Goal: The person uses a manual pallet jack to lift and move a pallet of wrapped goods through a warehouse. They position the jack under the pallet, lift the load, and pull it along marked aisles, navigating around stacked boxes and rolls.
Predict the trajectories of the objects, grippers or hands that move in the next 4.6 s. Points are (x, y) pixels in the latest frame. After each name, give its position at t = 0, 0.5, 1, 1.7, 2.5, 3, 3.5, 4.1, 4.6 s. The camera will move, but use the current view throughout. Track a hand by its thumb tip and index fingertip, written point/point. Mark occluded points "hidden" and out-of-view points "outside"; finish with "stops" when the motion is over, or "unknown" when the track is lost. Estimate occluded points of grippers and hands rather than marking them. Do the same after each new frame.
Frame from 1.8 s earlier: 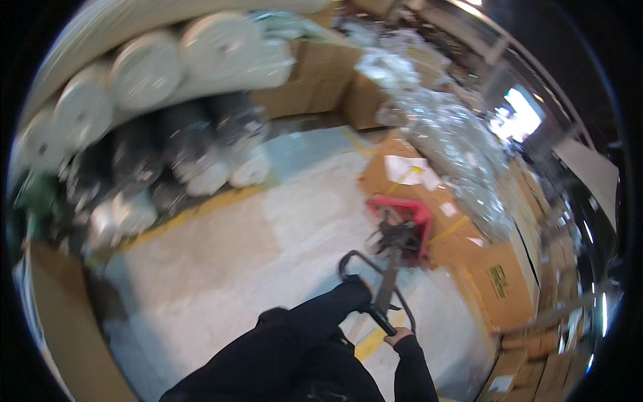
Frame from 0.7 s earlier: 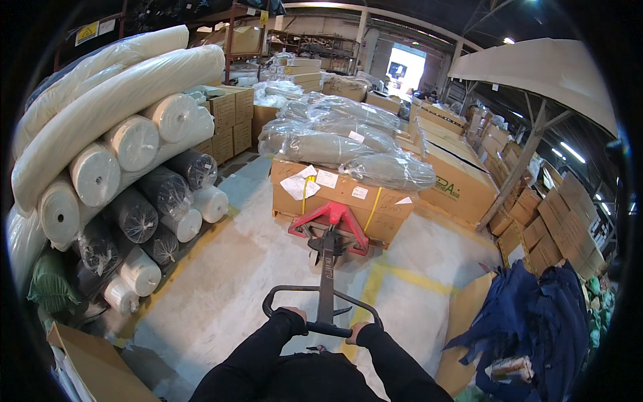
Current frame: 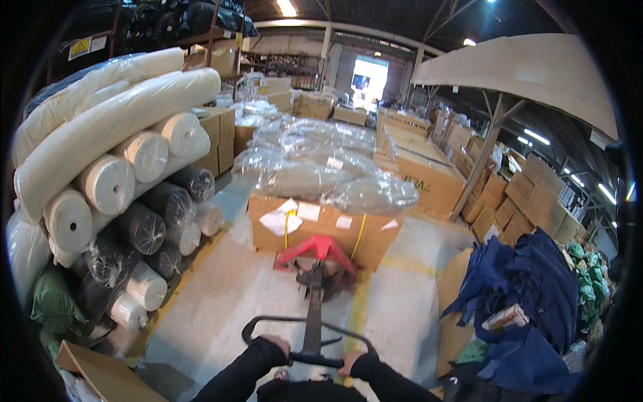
red manual pallet jack: (316, 274) (352, 271) (341, 298) (372, 243) (354, 248) (346, 266) (270, 313) (247, 287) (264, 246)
pallet load of carton and plastic-wrapped rolls: (323, 183) (359, 190) (337, 191) (359, 179) (344, 188) (349, 203) (295, 236) (289, 243) (310, 208)
left hand: (290, 366)/(281, 357) (232, 240)/(237, 261) (284, 228)/(275, 230) (306, 361)/(291, 350) (333, 344)/(311, 344) (234, 317)/(212, 306) (235, 236)/(222, 233) (196, 168)/(192, 170) (198, 157)/(196, 161)
right hand: (336, 374)/(346, 366) (380, 310)/(389, 290) (412, 217)/(423, 221) (411, 217)/(419, 216) (403, 220)/(407, 216) (389, 218)/(396, 219) (362, 194)/(369, 194) (338, 154)/(352, 151) (318, 152)/(324, 151)

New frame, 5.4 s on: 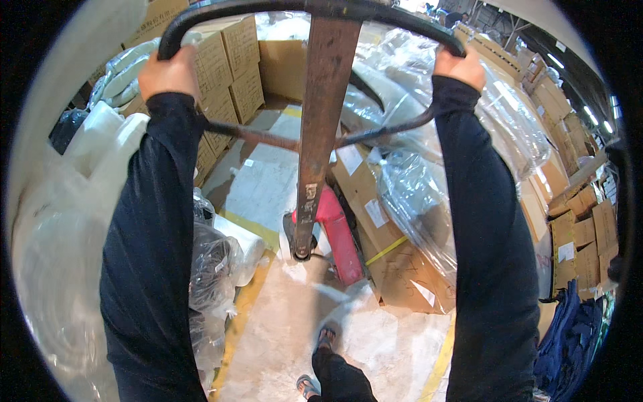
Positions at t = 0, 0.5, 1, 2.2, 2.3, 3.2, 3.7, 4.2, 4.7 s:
red manual pallet jack: (313, 216) (303, 110) (281, 71) (288, 55) (288, 53) (320, 46) (321, 20) (319, 15) (316, 7)
pallet load of carton and plastic-wrapped rolls: (417, 181) (374, 100) (341, 62) (320, 52) (318, 50) (354, 46) (342, 18) (359, 7) outside
left hand: (190, 46)/(177, 56) (204, 20)/(198, 31) (239, 8)/(234, 15) (270, 5)/(268, 6) (279, 8)/(278, 10) outside (302, 2)/(298, 4) stops
right hand: (445, 45)/(455, 47) (369, 3)/(376, 2) (344, 1)/(354, 2) (339, 6)/(346, 6) (344, 9)/(351, 11) unknown

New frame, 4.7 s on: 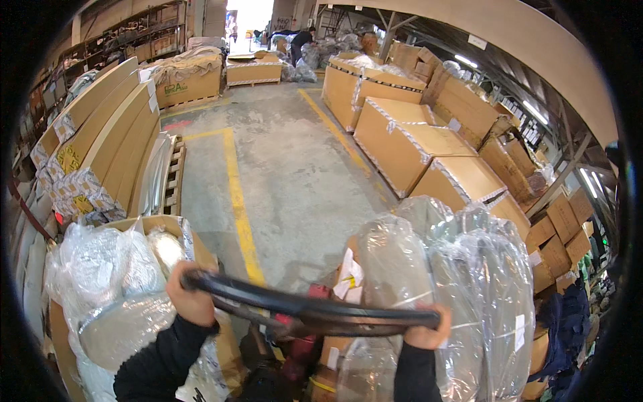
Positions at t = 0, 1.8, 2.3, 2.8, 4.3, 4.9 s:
red manual pallet jack: (293, 337) (270, 265) (272, 207) (277, 247) (307, 266) (286, 299)
pallet load of carton and plastic-wrapped rolls: (437, 291) (409, 282) (399, 252) (414, 282) (436, 293) (436, 293)
left hand: (206, 273)/(201, 272) (244, 247)/(256, 240) (229, 246)/(247, 251) (241, 228)/(257, 227) (323, 66)/(320, 54) (252, 238)/(256, 240)
right hand: (419, 308)/(427, 310) outside unknown

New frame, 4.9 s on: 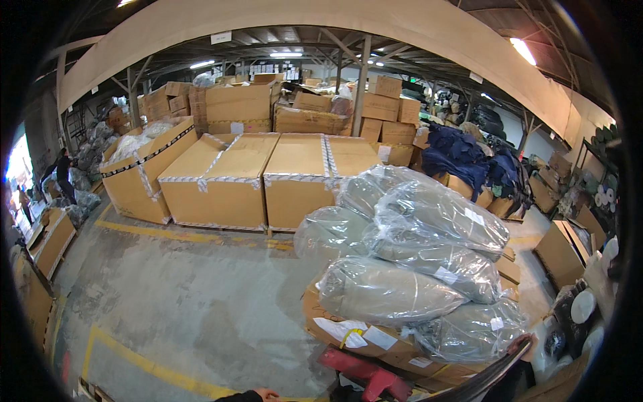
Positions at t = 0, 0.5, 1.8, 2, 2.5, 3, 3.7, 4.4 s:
red manual pallet jack: (372, 384) (361, 381) outside (221, 389) (197, 340) (160, 331) (132, 276) (112, 256)
pallet load of carton and plastic-wrapped rolls: (412, 266) (404, 276) (308, 319) (292, 297) (249, 250) (229, 263) (193, 236) (165, 242)
left hand: (281, 399)/(279, 395) outside (185, 367)/(198, 365) (180, 365)/(189, 366) (163, 330)/(169, 332) (146, 304)/(152, 308) (139, 252)/(144, 256) (129, 227)/(135, 227)
right hand: (537, 334)/(522, 341) (548, 356)/(537, 356) outside outside (148, 376)/(153, 391) (125, 338)/(127, 354) (113, 271)/(113, 283) (104, 237)/(102, 248)

